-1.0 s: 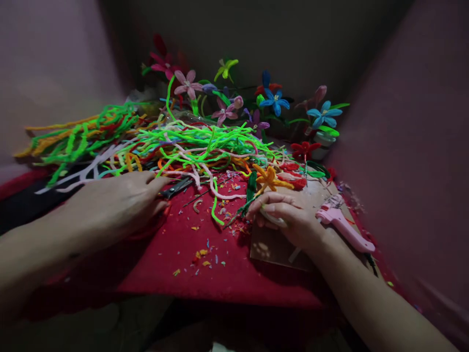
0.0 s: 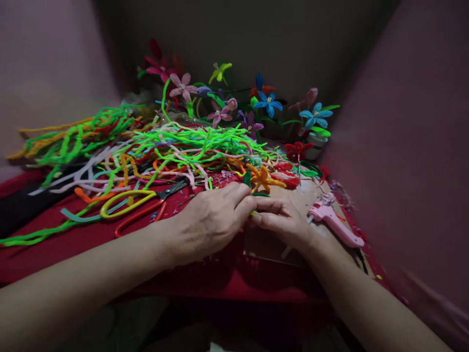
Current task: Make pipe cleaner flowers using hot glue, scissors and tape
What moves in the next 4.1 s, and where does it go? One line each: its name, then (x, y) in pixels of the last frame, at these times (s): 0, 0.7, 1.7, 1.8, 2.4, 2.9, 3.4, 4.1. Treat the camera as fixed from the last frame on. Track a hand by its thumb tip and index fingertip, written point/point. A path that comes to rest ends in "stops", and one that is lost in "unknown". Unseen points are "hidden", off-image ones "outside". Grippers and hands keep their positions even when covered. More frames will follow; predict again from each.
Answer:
orange pipe cleaner flower: (262, 180) (264, 180) (261, 180) (262, 179) (287, 163) (299, 151) (272, 143) (262, 136)
yellow tape roll: (256, 214) (257, 213) (266, 235) (266, 235) (268, 238) stops
left hand: (248, 211)/(249, 211) (244, 210)/(246, 214) (238, 211)/(229, 217) (237, 209)/(230, 217) (239, 201)/(239, 207) (242, 201)/(237, 209) (242, 201)/(240, 216) (238, 207)/(237, 216)
right hand: (251, 219)/(240, 219) (247, 220)/(238, 211) (255, 244)/(252, 235) (257, 230)/(255, 232) (238, 199)/(236, 194) (240, 193)/(243, 199) (239, 194)/(247, 194) (233, 193)/(234, 195)

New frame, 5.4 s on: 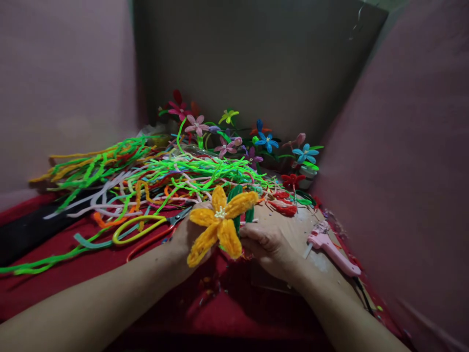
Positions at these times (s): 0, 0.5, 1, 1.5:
orange pipe cleaner flower: (220, 220) (260, 186) (287, 170) (278, 169)
left hand: (233, 213)/(233, 219) (241, 211)/(233, 220) (249, 216)/(240, 230) (250, 223)/(238, 236)
right hand: (241, 242)/(241, 255) (250, 225)/(250, 231) (278, 203)/(273, 203) (283, 192)/(283, 195)

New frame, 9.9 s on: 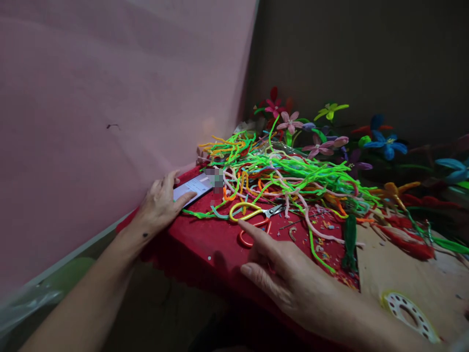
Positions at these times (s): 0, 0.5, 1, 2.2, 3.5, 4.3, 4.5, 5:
red pipe cleaner petal: hidden hidden hidden hidden (360, 215) (370, 241) stops
red pipe cleaner petal: hidden hidden hidden hidden (467, 251) (411, 250) (408, 251) (406, 251)
left hand: (192, 191)/(181, 173) (222, 189)/(222, 177) (339, 226)/(337, 222) (316, 191)/(310, 192) (368, 210)/(369, 230) (390, 237)/(378, 239) (386, 237)/(378, 241) (382, 241)/(382, 245)

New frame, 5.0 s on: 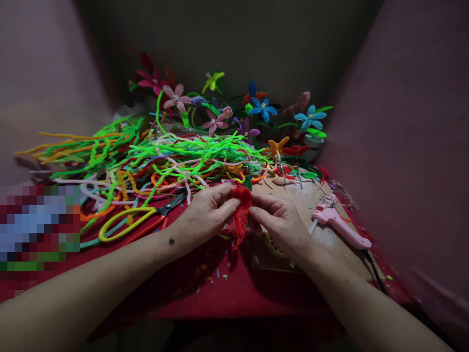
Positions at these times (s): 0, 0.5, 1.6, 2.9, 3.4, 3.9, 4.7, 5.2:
pink hot glue gun: (339, 225) (339, 225) (339, 225) hidden (260, 187) (270, 197) stops
red pipe cleaner petal: (237, 209) (238, 211) (232, 196) (225, 190) (221, 186) (217, 180) (220, 183) (219, 183)
red pipe cleaner petal: (244, 209) (246, 206) (268, 202) (257, 208) hidden hidden hidden hidden
left hand: (244, 203)/(247, 206) (249, 206)/(250, 209) (243, 200)/(240, 211) (232, 192)/(230, 203) (229, 185)/(227, 194) stops
right hand: (247, 211)/(234, 196) (244, 208)/(233, 200) (276, 188)/(273, 181) unknown

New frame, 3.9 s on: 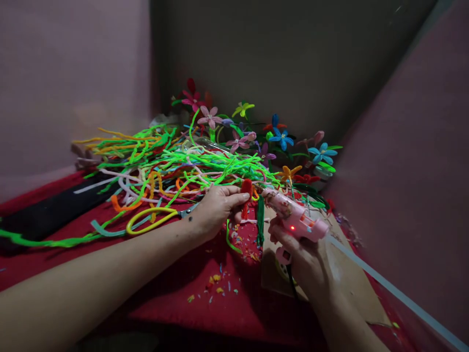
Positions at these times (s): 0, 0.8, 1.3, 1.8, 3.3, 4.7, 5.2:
pink hot glue gun: (295, 218) (296, 218) (296, 219) hidden (294, 224) (291, 227) hidden
left hand: (252, 197)/(249, 206) (252, 200)/(249, 208) (252, 200)/(249, 208) (253, 199)/(247, 208) (252, 193)/(244, 203) (248, 188)/(239, 203) (248, 188)/(234, 202)

